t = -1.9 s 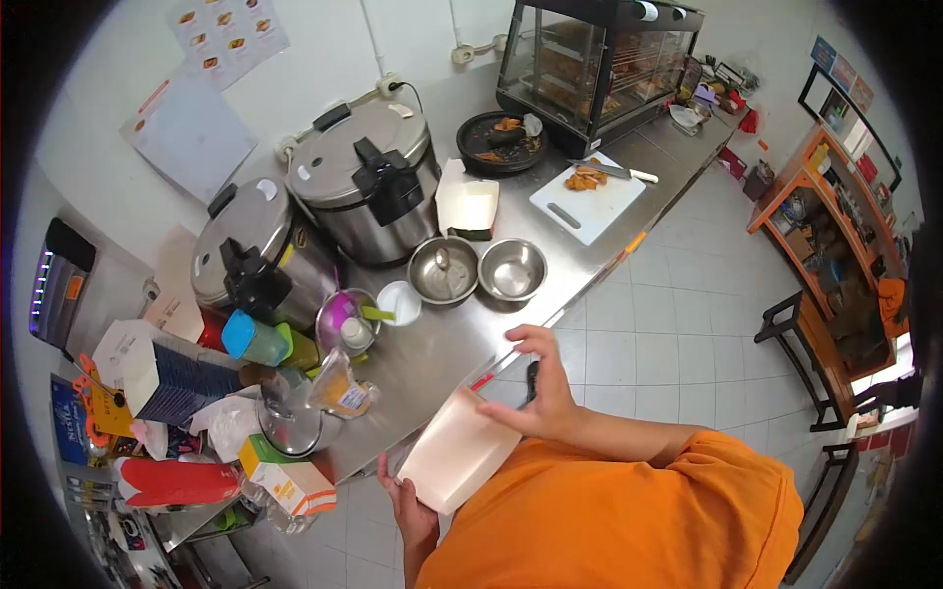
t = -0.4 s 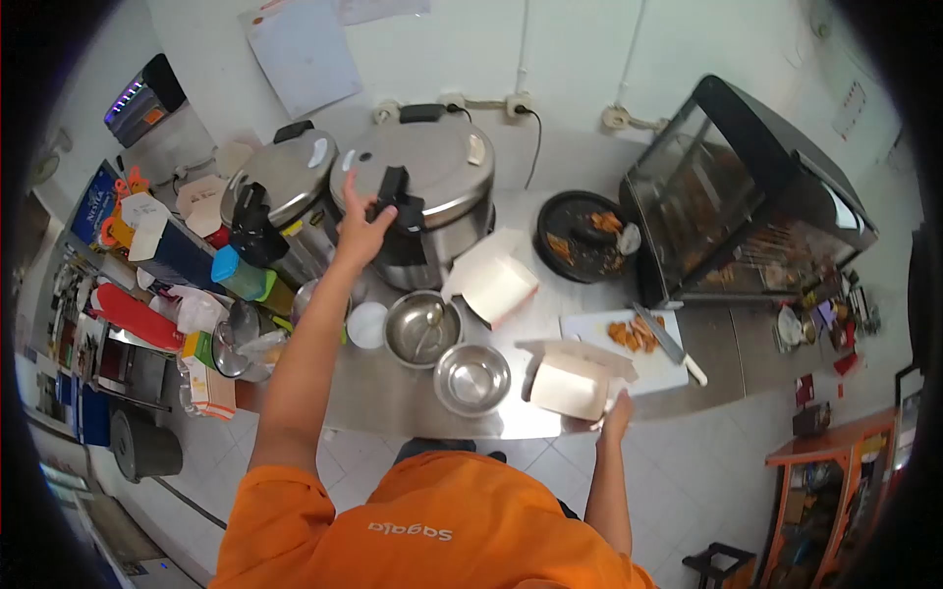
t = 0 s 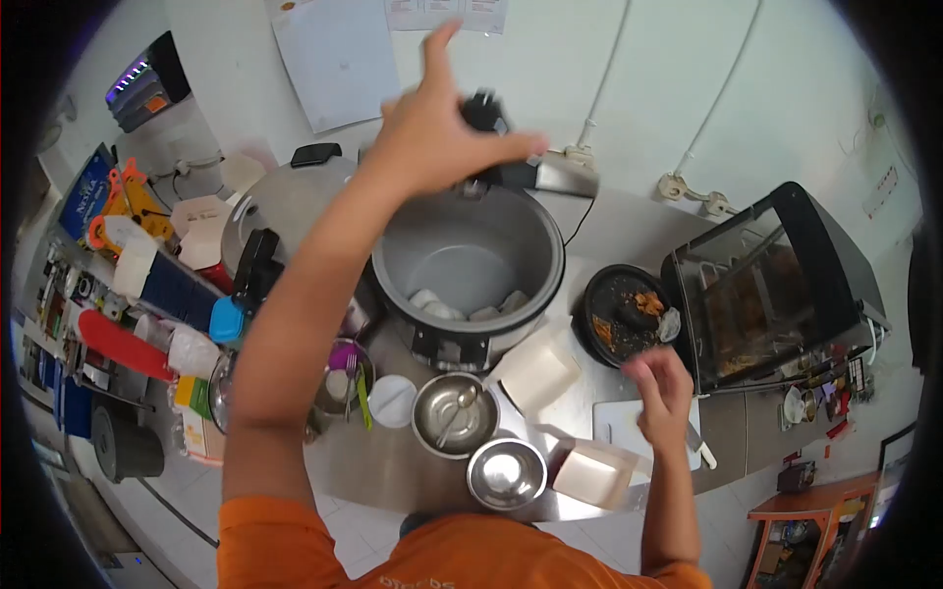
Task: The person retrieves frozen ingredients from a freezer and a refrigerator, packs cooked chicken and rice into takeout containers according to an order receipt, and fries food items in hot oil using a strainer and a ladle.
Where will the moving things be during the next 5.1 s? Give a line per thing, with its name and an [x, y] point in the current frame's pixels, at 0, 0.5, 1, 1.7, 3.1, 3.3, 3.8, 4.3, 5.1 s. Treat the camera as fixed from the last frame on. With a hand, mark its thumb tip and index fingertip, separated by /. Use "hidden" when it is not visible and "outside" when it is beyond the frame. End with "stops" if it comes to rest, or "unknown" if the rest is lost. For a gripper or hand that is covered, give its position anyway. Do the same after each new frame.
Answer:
paper takeout box: [594, 473] [594, 473] [594, 473] [594, 473] [756, 437] [763, 430] stops
rice cooker lid: [494, 155] hidden hidden [519, 262] stops
wrapped rice portion: [427, 303] hidden hidden [567, 464] [752, 427] stops
clear plastic glove: [669, 324] [669, 324] [669, 324] [669, 324] [669, 323] [670, 320] [683, 355] [696, 398] [785, 432]

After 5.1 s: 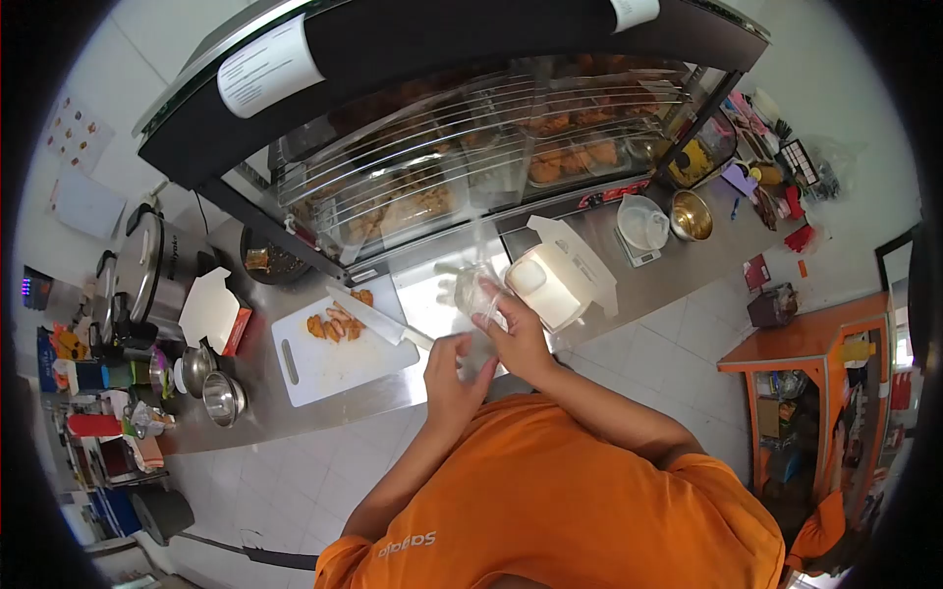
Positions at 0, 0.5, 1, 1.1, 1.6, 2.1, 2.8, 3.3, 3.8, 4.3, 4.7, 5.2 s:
paper takeout box: [557, 280] [557, 280] [557, 280] [557, 280] [562, 279] [561, 262] [564, 261] [570, 257] stops
clear plastic glove: [477, 294] [628, 250] [686, 140] [685, 137] [643, 144] [635, 116] [642, 220] [651, 123] [537, 124] [568, 134] [615, 228] [617, 246]
food warmer sliding glass door: [589, 140] [589, 140] [599, 122] [595, 120] [528, 137] [405, 167] stops
round fried chicken piece: hidden hidden hidden hidden hidden hidden hidden hidden hidden [585, 118] [612, 200] [586, 264]
left hand: [485, 358]/[477, 350] [646, 298]/[641, 298] [586, 263]/[579, 259] [549, 257]/[539, 249] [522, 286]/[513, 273] [537, 306]/[527, 298] [537, 300]/[524, 285] [539, 301]/[525, 283] [541, 311]/[530, 299] [537, 318]/[527, 309] [530, 314]/[515, 299] [551, 299]/[531, 277]
right hand: [483, 316]/[484, 285] [656, 231]/[612, 230] [700, 142]/[703, 130] [698, 134]/[700, 124] [666, 136]/[662, 124] [637, 110]/[638, 114] [642, 208]/[637, 197] [653, 113]/[657, 111] [552, 127]/[543, 121] [567, 130]/[573, 113] [618, 197]/[607, 192] [616, 238]/[609, 238]

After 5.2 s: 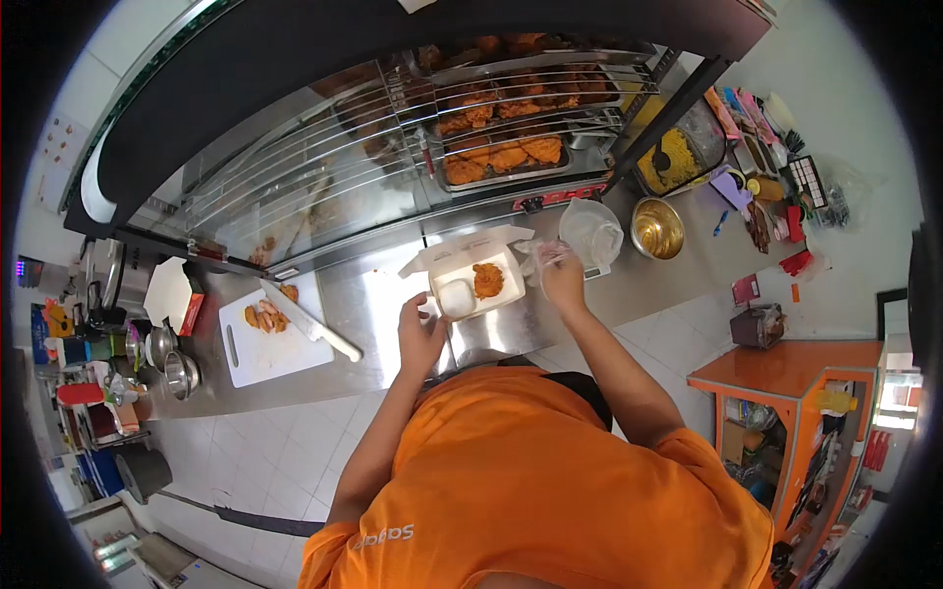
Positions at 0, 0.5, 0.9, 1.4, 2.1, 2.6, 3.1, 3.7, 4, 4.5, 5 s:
paper takeout box: [474, 275] [470, 278] [475, 280] [497, 298] [715, 344] [734, 262] [725, 246] stops
clear plastic glove: [548, 261] [393, 294] [351, 286] [337, 291] [317, 298] stops
food warmer sliding glass door: [309, 177] [309, 177] [309, 177] [309, 177] [309, 177] [309, 177] [309, 177] [309, 177] [309, 177] [326, 177] [422, 136]
paper order receipt: outside outside outside outside [649, 316] [699, 279] stops
left hand: [449, 319]/[429, 294] [357, 309]/[346, 310] [352, 292]/[310, 272] outside [652, 327]/[660, 304] [705, 280]/[701, 248] [637, 265]/[631, 256] [548, 538]/[549, 539] [523, 540]/[523, 539] [427, 511]/[419, 502] [380, 529]/[370, 510]
right hand: [533, 258]/[527, 257] [512, 269]/[507, 268] [518, 271]/[521, 266] [546, 306]/[546, 302] [728, 378]/[723, 374] [752, 285]/[747, 282] [734, 331]/[735, 327] [620, 421]/[615, 417] [582, 404]/[577, 403] [430, 182]/[447, 179] [494, 144]/[502, 147]

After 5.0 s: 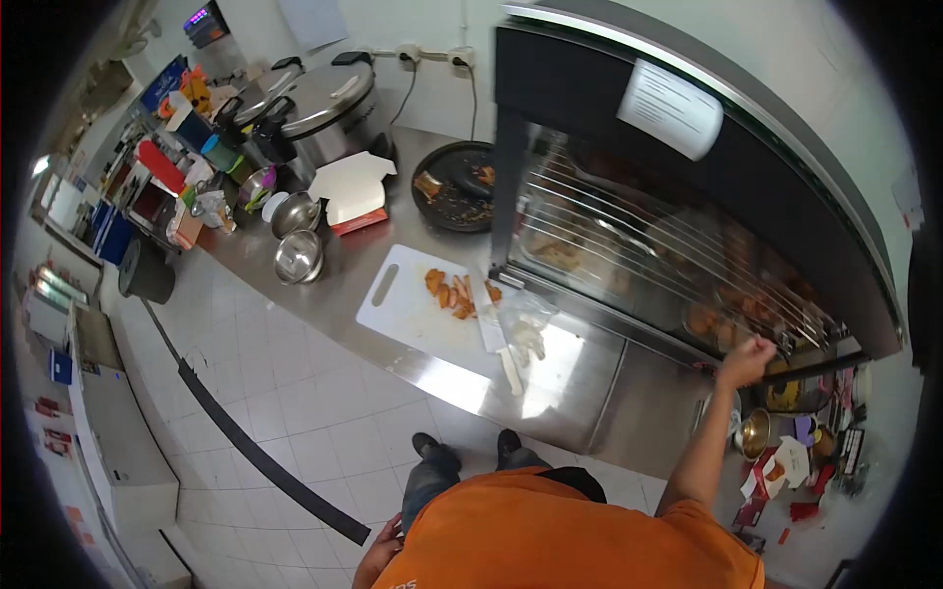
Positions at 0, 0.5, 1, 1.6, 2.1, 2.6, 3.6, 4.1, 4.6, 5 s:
food warmer sliding glass door: [715, 287] [749, 314] [749, 314] [749, 314] [749, 314] [749, 314] [749, 314] [749, 314] [749, 314] hidden
fried chicken slice: hidden hidden hidden [466, 326] [472, 340] [427, 285] hidden hidden hidden hidden
left hand: [403, 538]/[399, 515] [328, 442]/[328, 434] [305, 463]/[305, 459] [303, 379]/[306, 373] [292, 377]/[296, 371] [302, 361]/[309, 354] [323, 357]/[330, 352] [340, 349]/[348, 344] [347, 345]/[354, 340] [302, 382]/[305, 375]
right hand: [755, 333]/[756, 338] [483, 309]/[486, 309] [449, 286]/[450, 287] [478, 316]/[480, 318] [468, 341]/[473, 341] [436, 289]/[430, 284] [87, 337]/[93, 333] [262, 271]/[257, 262] [419, 336]/[423, 334] [410, 313]/[415, 316]

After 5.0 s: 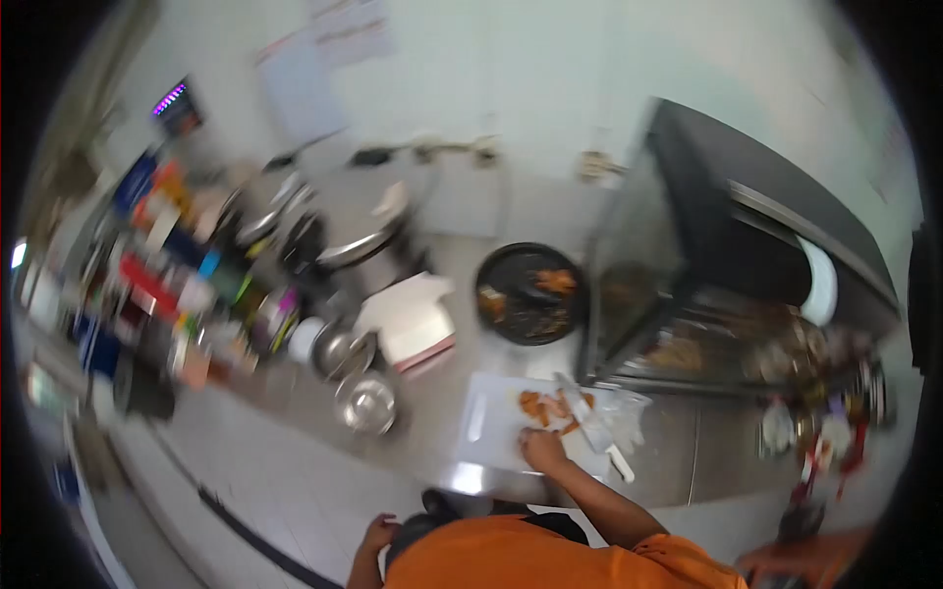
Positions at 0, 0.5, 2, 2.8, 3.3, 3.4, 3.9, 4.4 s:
left hand: [398, 528]/[394, 518] outside [168, 545]/[171, 547] [115, 488]/[120, 493] [91, 453]/[93, 455] [82, 440]/[83, 441] [91, 447]/[93, 450] [62, 408]/[62, 409]
right hand: [522, 443]/[525, 443] [372, 510]/[367, 500] [164, 468]/[169, 470] [101, 419]/[103, 421] [101, 409]/[104, 410] [100, 405]/[102, 406] [85, 380]/[86, 381] [80, 381]/[82, 381]

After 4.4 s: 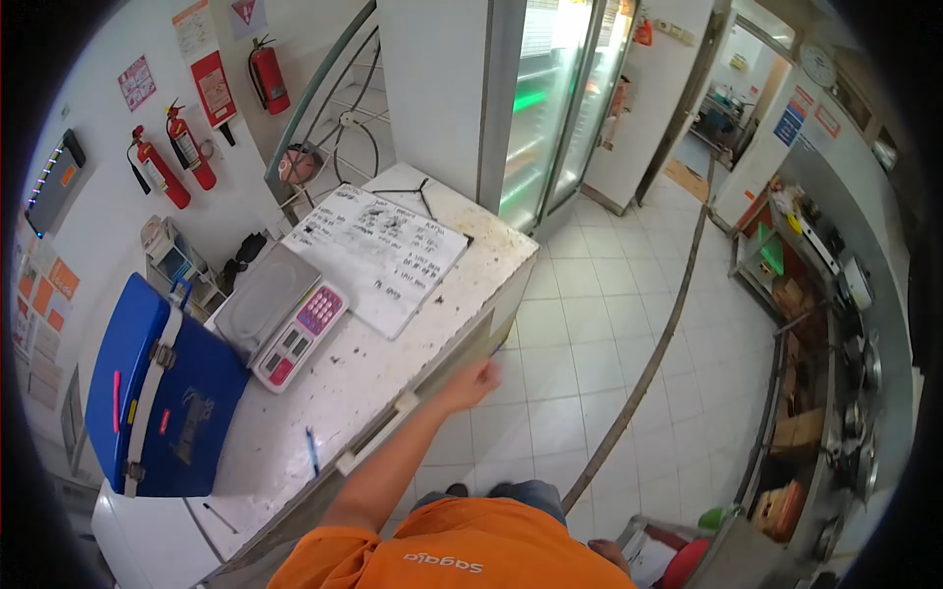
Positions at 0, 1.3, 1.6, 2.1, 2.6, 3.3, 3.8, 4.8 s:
glass refrigerator door: [542, 118] [626, 47] [651, 65] [650, 54] [531, 95] [465, 75] [460, 81] [490, 116]
glass refrigerator door: [592, 103] [592, 103] [592, 103] [592, 103] [592, 103] [592, 103] [596, 52] [659, 84]
left hand: [493, 382]/[489, 376] [575, 154]/[569, 148] [570, 156]/[563, 155] [650, 170]/[646, 169] [596, 169]/[590, 174] [520, 155]/[508, 155] [508, 143]/[491, 151] [553, 130]/[554, 130]
right hand: [589, 543]/[588, 542] [700, 121]/[682, 112] [716, 117]/[702, 109] [700, 122]/[696, 116] [685, 176]/[684, 182] [636, 109]/[629, 102] [590, 72]/[591, 67] [709, 118]/[701, 114]

